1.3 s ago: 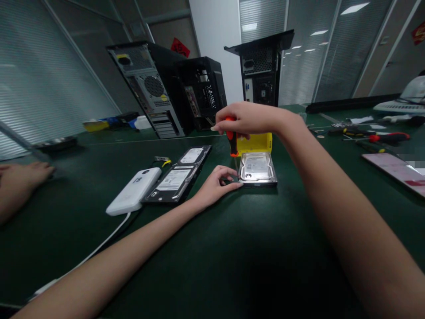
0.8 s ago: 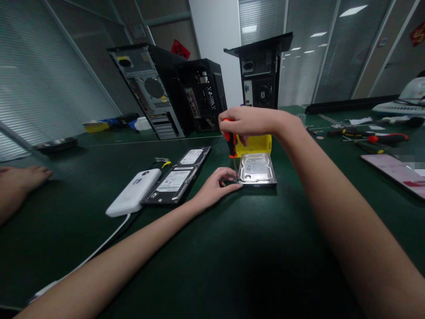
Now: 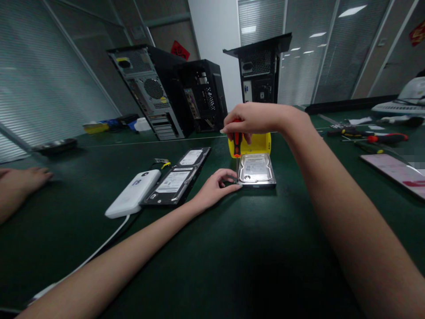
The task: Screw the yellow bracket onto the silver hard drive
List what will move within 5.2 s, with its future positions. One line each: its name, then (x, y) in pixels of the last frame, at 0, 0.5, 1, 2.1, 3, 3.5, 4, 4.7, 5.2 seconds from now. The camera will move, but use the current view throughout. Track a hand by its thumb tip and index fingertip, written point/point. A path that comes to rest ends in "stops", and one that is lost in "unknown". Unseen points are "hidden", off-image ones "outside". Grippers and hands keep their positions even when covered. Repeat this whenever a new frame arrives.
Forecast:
orange and black screwdriver: (237, 149) (236, 150) (232, 149) (230, 148) (229, 150) (228, 153) (227, 152) (232, 150) (231, 149)
right hand: (225, 134)/(233, 142) (223, 132)/(232, 142) (221, 137)/(223, 136) (217, 128)/(222, 135) (216, 130)/(224, 139) (209, 134)/(222, 144) (207, 137)/(222, 143) (214, 135)/(224, 140) (217, 124)/(227, 137)

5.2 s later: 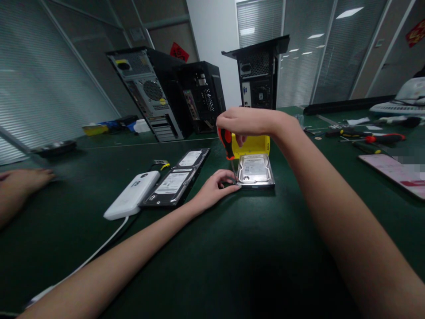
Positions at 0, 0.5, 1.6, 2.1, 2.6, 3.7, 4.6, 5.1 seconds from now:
right hand: (215, 126)/(226, 138) (210, 132)/(217, 145) (209, 138)/(221, 143) (209, 136)/(224, 142) (212, 132)/(221, 138) (210, 136)/(222, 142) (214, 131)/(222, 141) (212, 132)/(223, 141)

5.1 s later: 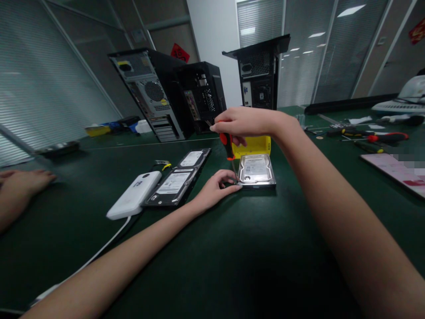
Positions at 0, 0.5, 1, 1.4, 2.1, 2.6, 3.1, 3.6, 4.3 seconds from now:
right hand: (212, 132)/(223, 141) (211, 132)/(227, 142) (212, 130)/(230, 140) (213, 129)/(235, 139) (216, 132)/(228, 141) stops

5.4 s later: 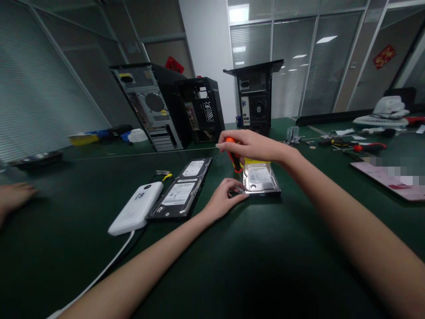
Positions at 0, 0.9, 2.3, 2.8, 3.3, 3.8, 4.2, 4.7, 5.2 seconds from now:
orange and black screwdriver: (236, 163) (246, 161) (290, 170) (295, 162) (294, 165) (290, 170) (290, 175) (292, 175) (289, 178)
left hand: (247, 194)/(245, 190) (247, 194)/(245, 190) (246, 194)/(246, 190) (245, 193)/(247, 189) (247, 193)/(247, 190) (246, 193)/(246, 190) (245, 196)/(245, 190) (235, 159)/(232, 157) (233, 164)/(233, 160)
right hand: (220, 147)/(224, 153) (240, 149)/(242, 144) (299, 159)/(298, 163) (300, 157)/(298, 159) (299, 158)/(297, 160) (295, 158)/(296, 164) (294, 159)/(297, 163) (296, 159)/(298, 161) (291, 160)/(292, 161)

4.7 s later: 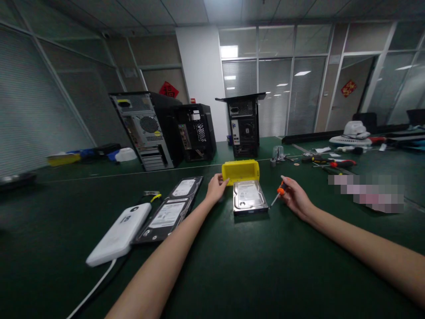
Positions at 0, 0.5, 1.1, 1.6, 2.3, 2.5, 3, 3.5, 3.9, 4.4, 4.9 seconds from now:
left hand: (228, 178)/(225, 176) (227, 182)/(226, 179) (225, 184)/(226, 175) (226, 183)/(226, 178) (231, 182)/(231, 179) (232, 186)/(231, 181) (233, 185)/(232, 176) (237, 187)/(237, 174) (237, 186)/(238, 176) (238, 186)/(238, 176) (238, 185)/(237, 172)

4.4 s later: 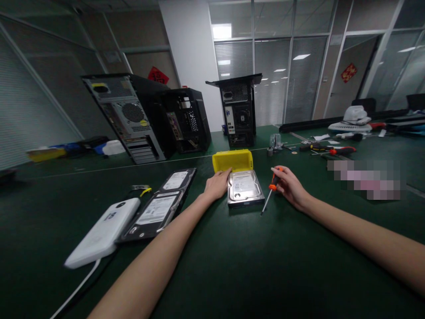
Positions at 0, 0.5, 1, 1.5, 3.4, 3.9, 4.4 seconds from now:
left hand: (231, 178)/(232, 168) (231, 177)/(231, 163) (226, 173)/(226, 161) (232, 176)/(231, 172) unknown

